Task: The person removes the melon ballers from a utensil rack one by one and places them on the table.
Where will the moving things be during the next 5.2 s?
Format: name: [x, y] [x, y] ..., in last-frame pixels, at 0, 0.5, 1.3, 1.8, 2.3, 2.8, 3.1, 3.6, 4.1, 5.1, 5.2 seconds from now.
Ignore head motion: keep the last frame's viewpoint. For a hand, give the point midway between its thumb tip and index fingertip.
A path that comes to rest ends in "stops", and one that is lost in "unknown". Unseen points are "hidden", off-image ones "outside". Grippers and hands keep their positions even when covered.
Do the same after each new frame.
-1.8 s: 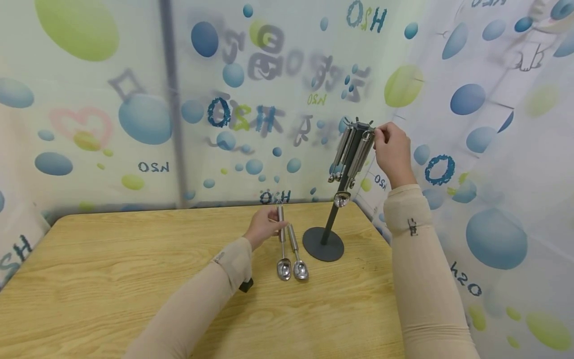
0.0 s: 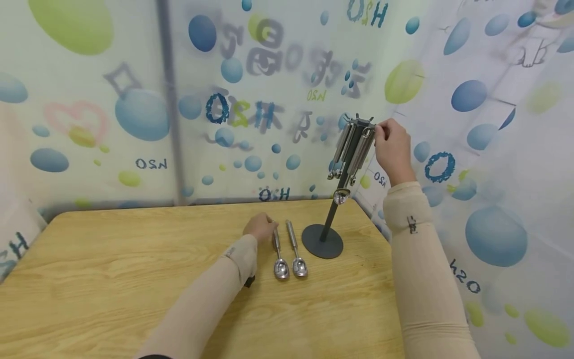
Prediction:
steel scoop with oval bowl: [278, 251] [283, 268] stops
steel scoop with round bowl: [353, 167] [353, 167] [355, 166] [356, 166] [355, 174] [356, 175] [356, 175] [353, 179] [345, 187] [330, 191] [328, 192]
left hand: [271, 225] [305, 192] [349, 162] [354, 162] [358, 163] [360, 157] [360, 158] [357, 163] [349, 172] [334, 176] [332, 176]

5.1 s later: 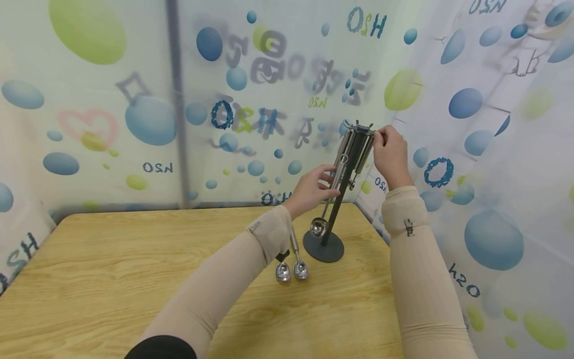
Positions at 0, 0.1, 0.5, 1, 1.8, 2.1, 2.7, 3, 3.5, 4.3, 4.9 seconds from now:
steel scoop with round bowl: [331, 194] [329, 195] [322, 196] [314, 201] [295, 206] [290, 209] [279, 216] [274, 222] [267, 233] [259, 246] [256, 252]
left hand: [334, 179] [333, 179] [325, 181] [316, 185] [298, 191] [293, 194] [282, 202] [276, 206] [269, 216] [260, 231] [257, 239]

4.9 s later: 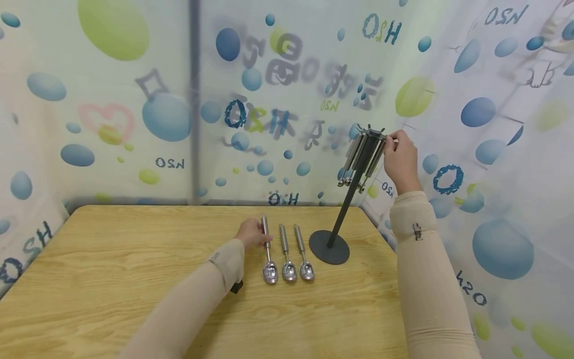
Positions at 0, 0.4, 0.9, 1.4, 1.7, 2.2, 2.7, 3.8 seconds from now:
steel scoop with round bowl: [267, 249] [269, 253] [268, 253] [280, 257] stops
left hand: [265, 238] [265, 243] [263, 244] [261, 236] [273, 217] [300, 195] [314, 181] [324, 174]

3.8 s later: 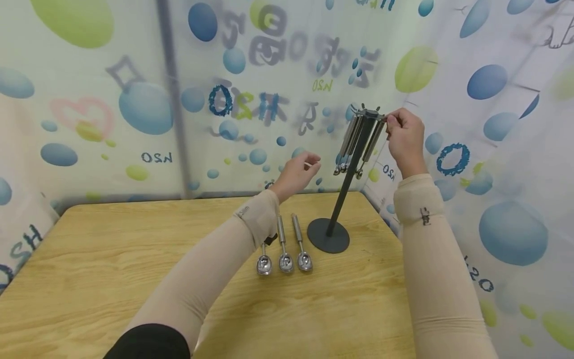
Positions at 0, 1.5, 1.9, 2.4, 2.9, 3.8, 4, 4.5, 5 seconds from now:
small steel melon baller: hidden [346, 145] [342, 148] [341, 148] [340, 150] [331, 150] [328, 150] [314, 154] [300, 161]
left hand: [315, 162] [334, 150] [339, 146] [341, 143] [340, 144] [332, 141] [330, 142] [317, 147] [302, 154]
right hand: [382, 117] [380, 115] [370, 112] stops

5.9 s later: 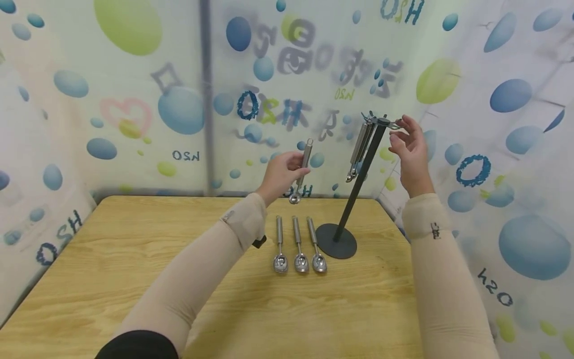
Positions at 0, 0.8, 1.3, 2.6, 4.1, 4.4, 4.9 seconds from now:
small steel melon baller: [302, 172] [284, 179] [266, 185] [213, 189] [227, 234] [225, 238] [228, 243]
left hand: [305, 164] [290, 172] [280, 179] [265, 198] [261, 221] [261, 226] [258, 227]

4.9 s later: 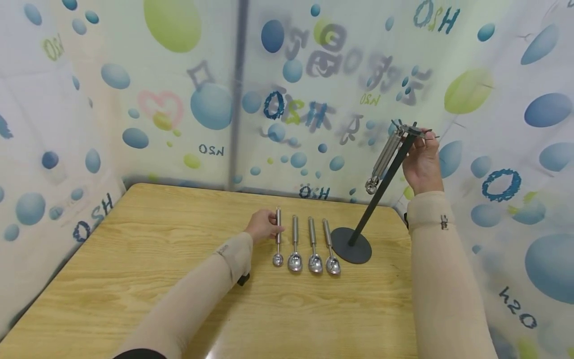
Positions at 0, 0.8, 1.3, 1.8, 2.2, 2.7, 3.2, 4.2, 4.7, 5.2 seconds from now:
small steel melon baller: [278, 236] [279, 240] [278, 242] [295, 259] stops
left hand: [277, 225] [276, 234] [276, 234] [283, 216] [318, 193] [352, 174] [377, 169] [393, 161] [391, 163] [389, 159]

